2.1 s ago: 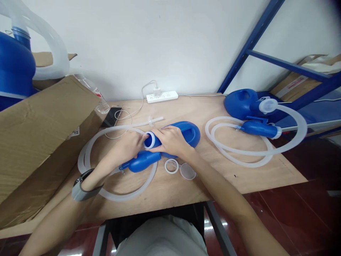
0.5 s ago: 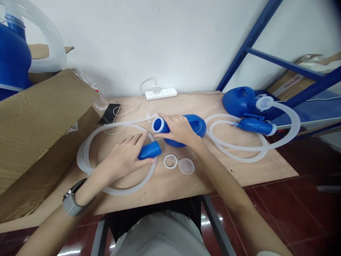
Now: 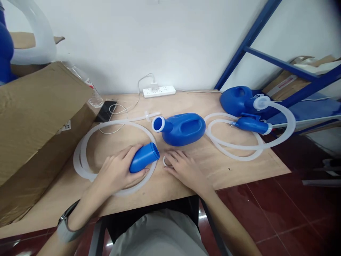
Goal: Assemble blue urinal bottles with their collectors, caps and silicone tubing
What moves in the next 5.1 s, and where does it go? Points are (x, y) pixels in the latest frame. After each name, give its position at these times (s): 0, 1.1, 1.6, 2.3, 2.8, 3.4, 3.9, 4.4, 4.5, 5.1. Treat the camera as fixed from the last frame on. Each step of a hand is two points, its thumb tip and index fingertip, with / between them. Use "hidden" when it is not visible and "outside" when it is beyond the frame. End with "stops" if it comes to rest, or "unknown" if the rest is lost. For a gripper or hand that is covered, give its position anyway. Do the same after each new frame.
blue collector cup: (142, 159) (147, 170) (146, 164) (156, 175) (157, 176) (158, 177) (160, 176) (159, 172) (158, 172) (147, 172)
white sealing ring: (167, 161) (160, 160) (158, 148) (169, 161) (169, 166) (169, 163) (172, 165) (169, 162) (168, 161) (156, 164)
translucent silicone tubing with connector: (82, 162) (89, 161) (90, 161) (90, 164) (90, 162) (90, 168) (90, 166) (91, 164) (90, 164) (87, 166)
left hand: (146, 163)/(142, 144) (149, 174)/(154, 152) (153, 165)/(153, 142) (159, 174)/(166, 156) (159, 175)/(165, 163) (159, 174)/(171, 162) (160, 174)/(172, 165) (159, 171)/(168, 154) (157, 171)/(166, 154) (148, 173)/(154, 156)
right hand: (166, 167)/(163, 154) (143, 173)/(153, 145) (150, 154)/(147, 136) (172, 150)/(159, 142) (170, 154)/(162, 139) (168, 152)/(158, 150) (171, 152)/(159, 148) (174, 160)/(162, 147) (173, 161)/(164, 145) (186, 169)/(187, 153)

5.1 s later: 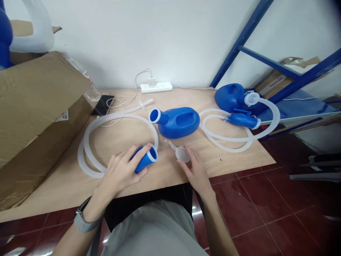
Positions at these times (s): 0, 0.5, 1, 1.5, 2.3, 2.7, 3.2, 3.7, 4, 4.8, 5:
white sealing ring: (152, 153) (156, 156) (155, 156) (157, 154) (155, 153) (155, 153) (151, 151) (153, 156) (151, 155) (150, 149) (147, 148)
translucent cap with strap: (182, 154) (169, 152) (160, 157) (163, 156) (169, 148) (159, 153) (159, 157) (158, 154) (157, 154) (152, 143) (148, 145)
translucent silicone tubing with connector: (85, 152) (84, 151) (85, 149) (88, 146) (89, 144) (88, 144) (89, 144) (90, 142) (91, 141) (89, 140) (90, 139)
left hand: (143, 161)/(149, 145) (148, 163)/(152, 142) (150, 161)/(159, 149) (153, 163)/(169, 156) (150, 162)/(141, 144) (153, 160)/(159, 149) (147, 160)/(157, 154) (158, 166)/(157, 146) (151, 163)/(149, 156) (148, 155)/(153, 139) (147, 154)/(148, 141)
right hand: (180, 158)/(181, 144) (180, 146)/(170, 139) (166, 146)/(161, 141) (164, 148)/(156, 141) (170, 137)/(166, 132) (162, 144)/(156, 140) (157, 166)/(158, 146) (158, 150)/(148, 141) (156, 148)/(147, 135) (159, 138)/(143, 122) (160, 141)/(147, 128)

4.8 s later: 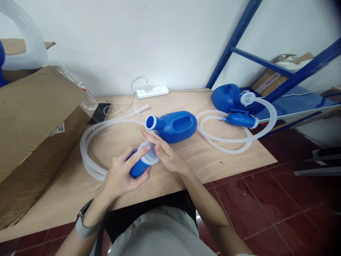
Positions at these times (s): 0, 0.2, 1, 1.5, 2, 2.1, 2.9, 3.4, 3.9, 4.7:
blue collector cup: (139, 164) (137, 166) (142, 162) (130, 163) (125, 164) (124, 165) (126, 165) (124, 164) (127, 169) (131, 171)
white sealing ring: (147, 158) (144, 158) (147, 155) (137, 155) (131, 156) (130, 156) (132, 155) (130, 154) (129, 159) hidden
translucent cap with strap: (149, 152) (145, 154) (148, 151) (137, 151) (133, 153) (132, 153) (133, 152) (131, 150) (129, 156) (132, 167)
left hand: (146, 164)/(149, 148) (144, 163)/(144, 151) (149, 161)/(146, 144) (143, 159)/(131, 139) (140, 162)/(126, 142) (140, 162)/(125, 142) (140, 162)/(127, 141) (139, 161)/(124, 138) (139, 165)/(137, 151) (141, 170)/(147, 169)
right hand: (155, 148)/(139, 131) (157, 150)/(144, 136) (158, 149)/(148, 142) (157, 153)/(146, 146) (151, 152)/(145, 155) (149, 152)/(144, 154) (151, 151)/(142, 153) (148, 154)/(142, 152) (147, 160)/(144, 156) (146, 169)/(146, 166)

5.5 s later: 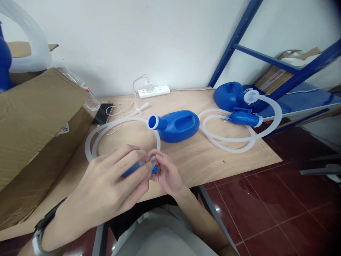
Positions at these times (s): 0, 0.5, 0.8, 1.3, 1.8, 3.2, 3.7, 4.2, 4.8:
blue collector cup: (133, 170) (136, 171) (136, 172) (130, 172) (132, 171) (126, 172) (129, 162) stops
translucent cap with strap: (132, 167) (135, 169) (136, 170) (128, 170) (129, 169) (122, 168) (126, 157) stops
left hand: (147, 170)/(150, 169) (149, 173)/(153, 172) (149, 171)/(153, 170) (144, 180)/(149, 178) (146, 180)/(151, 176) (146, 189)/(154, 172) (143, 184)/(154, 169) (145, 182)/(150, 172) (145, 180)/(149, 175)
right hand: (154, 153)/(149, 162) (152, 160)/(148, 161) (153, 160)/(148, 162) (152, 159)/(143, 167) (152, 157)/(143, 165) (150, 156)/(146, 160) (153, 149)/(148, 154) (152, 150)/(147, 157) (152, 155)/(144, 154)

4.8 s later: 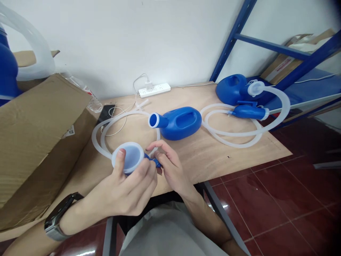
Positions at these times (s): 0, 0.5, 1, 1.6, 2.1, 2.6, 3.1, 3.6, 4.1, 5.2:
blue collector cup: (131, 162) (140, 164) (180, 150) (197, 149) (184, 144) stops
translucent cap with strap: (128, 157) (140, 153) (201, 138) (211, 138) (192, 129) stops
translucent silicone tubing with connector: (97, 142) (94, 141) (96, 153) (117, 168) (111, 168) (105, 168) (105, 167) (113, 162) (125, 159) (123, 161)
left hand: (148, 178)/(151, 173) (144, 167)/(158, 168) (132, 166)/(130, 147) (131, 133)/(130, 128) unknown
right hand: (154, 153)/(145, 153) (160, 148)/(153, 151) (201, 138)/(190, 144) (224, 141)/(204, 135) (195, 153)/(199, 138) (160, 132)/(157, 115) (156, 131)/(153, 115) (165, 128)/(159, 121) (163, 128)/(160, 122) (161, 128)/(159, 123)

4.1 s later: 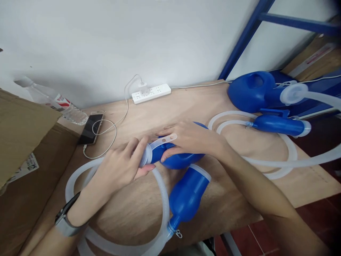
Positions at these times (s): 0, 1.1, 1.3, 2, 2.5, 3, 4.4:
translucent silicone tubing with connector: (93, 238) (89, 242) (91, 238) (87, 240) (87, 240) (90, 239) (81, 242)
left hand: (156, 164)/(146, 139) (155, 152)/(141, 141) (159, 153)/(143, 139) (160, 156)/(156, 131) (160, 155)/(156, 142) (159, 157)/(158, 149) (157, 153)/(156, 155)
right hand: (159, 159)/(157, 144) (157, 159)/(155, 147) (157, 157)/(158, 148) (161, 153)/(152, 141) (163, 142)/(156, 145) (161, 146)/(156, 142) (163, 146)/(161, 144)

